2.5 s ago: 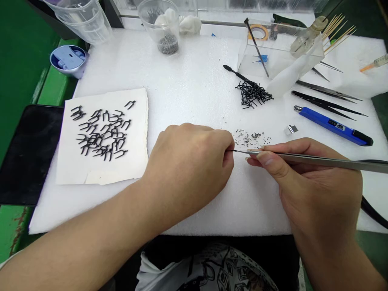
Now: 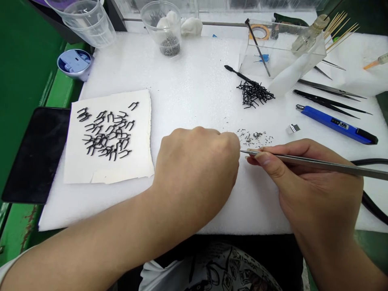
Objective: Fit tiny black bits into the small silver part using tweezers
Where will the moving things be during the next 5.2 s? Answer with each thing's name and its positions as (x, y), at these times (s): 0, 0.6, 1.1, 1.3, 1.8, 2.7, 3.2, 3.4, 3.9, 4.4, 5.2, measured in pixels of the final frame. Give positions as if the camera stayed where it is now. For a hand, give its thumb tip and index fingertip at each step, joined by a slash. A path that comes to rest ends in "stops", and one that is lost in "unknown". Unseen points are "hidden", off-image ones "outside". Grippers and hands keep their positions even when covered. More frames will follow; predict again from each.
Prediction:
long silver tweezers: (318, 164) (320, 165) (318, 164) (317, 163) (316, 163) (319, 165) (323, 166) (327, 165) (334, 174) (275, 189) (272, 187)
small black plastic piece: hidden hidden hidden hidden hidden hidden (235, 150) (233, 150) (228, 138) (211, 119) (214, 121)
left hand: (225, 153)/(219, 162) (225, 151)/(219, 159) (225, 151)/(219, 159) (224, 152)/(219, 160) (222, 153)/(218, 161) (223, 154)/(218, 163) (226, 150)/(216, 159) (227, 149)/(217, 156) (217, 139)/(224, 144) (201, 121)/(214, 127) (205, 125)/(215, 128)
right hand: (257, 156)/(263, 153) (257, 156)/(262, 152) (257, 155)/(262, 152) (256, 156)/(262, 152) (256, 155)/(261, 153) (257, 156)/(261, 153) (256, 155)/(258, 152) (256, 155)/(261, 152) (253, 164)/(261, 160) (224, 174)/(223, 173) (224, 175)/(221, 172)

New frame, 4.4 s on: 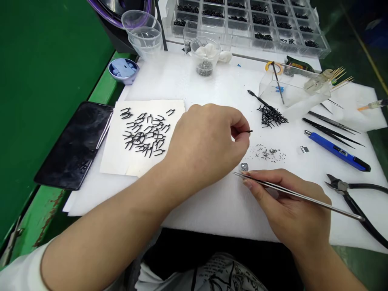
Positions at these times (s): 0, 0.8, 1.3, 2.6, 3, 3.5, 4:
long silver tweezers: (297, 195) (294, 193) (295, 194) (324, 178) (328, 179) (333, 166) (308, 169)
small black plastic piece: (246, 132) (247, 133) (247, 141) (247, 158) (245, 156) (240, 137) (241, 144)
left hand: (238, 132)/(246, 138) (240, 136)/(245, 139) (238, 142)/(243, 146) (241, 155)/(238, 160) (240, 155)/(237, 160) (240, 141)/(239, 142) (238, 144)/(237, 151)
right hand: (248, 179)/(248, 178) (248, 180)/(247, 177) (248, 181)/(246, 178) (271, 166)/(278, 164) (271, 164)/(280, 162) (271, 156)/(273, 150) (263, 159)/(265, 153)

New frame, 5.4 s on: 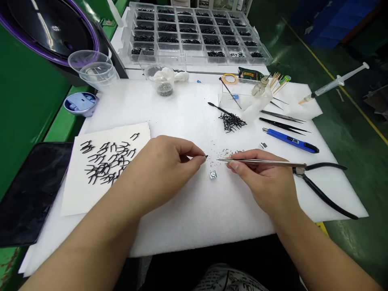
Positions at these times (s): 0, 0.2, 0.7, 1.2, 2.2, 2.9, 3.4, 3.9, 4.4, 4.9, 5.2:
long silver tweezers: (262, 162) (262, 162) (265, 163) (260, 113) (259, 126) (288, 123) (270, 131) (266, 129) (267, 128) (277, 154) (272, 158)
small black plastic piece: (206, 156) (208, 161) (202, 153) (199, 145) (197, 139) (200, 142) (206, 149) (207, 151) (209, 153) (209, 159) (211, 161)
left hand: (204, 159)/(206, 162) (207, 163)/(205, 166) (205, 158)/(196, 156) (203, 148)/(197, 151) (199, 143)/(196, 147) (201, 147)/(199, 148) (208, 154)/(207, 156) (208, 156)/(208, 158) (205, 157)/(208, 159) (207, 159)/(210, 162) (207, 160)/(211, 166)
right hand: (229, 165)/(230, 159) (230, 164)/(231, 159) (229, 166)/(231, 161) (226, 128)/(226, 129) (222, 140)/(223, 135) (249, 131)/(252, 126) (240, 136)/(240, 133) (239, 135)/(239, 133) (239, 135)/(237, 133) (230, 161)/(229, 154) (228, 163)/(226, 158)

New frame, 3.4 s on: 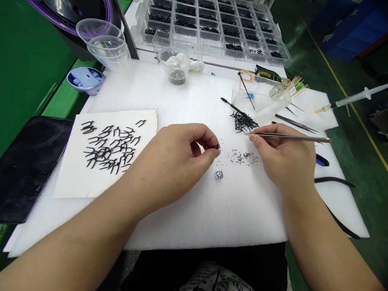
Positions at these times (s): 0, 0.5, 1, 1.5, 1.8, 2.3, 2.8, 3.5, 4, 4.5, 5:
long silver tweezers: (286, 137) (282, 134) (282, 133) (295, 163) (289, 166) (287, 167) (287, 167) (286, 167) (286, 162) stops
small black plastic piece: (217, 146) (218, 149) (219, 151) (216, 157) (219, 159) stops
left hand: (218, 152)/(216, 154) (219, 154)/(217, 157) (214, 155)/(216, 158) (215, 157)/(218, 161) (214, 158)/(218, 165) (214, 159)/(219, 164) (214, 159)/(219, 164) (214, 160)/(216, 167) stops
right hand: (252, 137)/(252, 134) (251, 136)/(250, 134) (250, 136)/(249, 133) (240, 163)/(241, 156) (238, 164)/(238, 159) (238, 164)/(237, 162) stops

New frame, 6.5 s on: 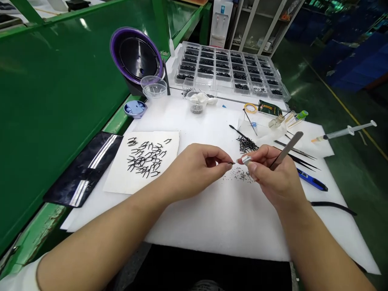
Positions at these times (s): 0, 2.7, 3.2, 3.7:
long silver tweezers: (284, 154) hidden hidden (292, 167)
small square silver part: (246, 159) hidden hidden (254, 157)

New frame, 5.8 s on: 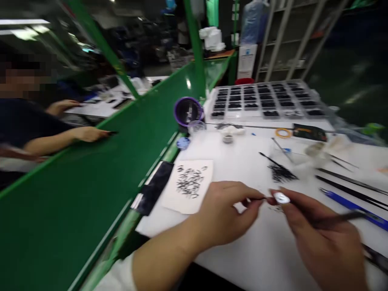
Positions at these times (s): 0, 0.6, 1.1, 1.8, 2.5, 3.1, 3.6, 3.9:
long silver tweezers: (336, 219) (330, 214) (327, 223) (267, 229) (268, 231) (263, 227) stops
left hand: (260, 202)/(267, 201) (266, 201)/(275, 204) (269, 201)/(269, 207) (196, 173)/(195, 172) (169, 185)/(165, 175) (163, 180)/(160, 173) stops
right hand: (286, 204)/(285, 192) (280, 203)/(279, 189) (280, 211)/(280, 202) (265, 230)/(257, 227) (267, 224)/(262, 231) stops

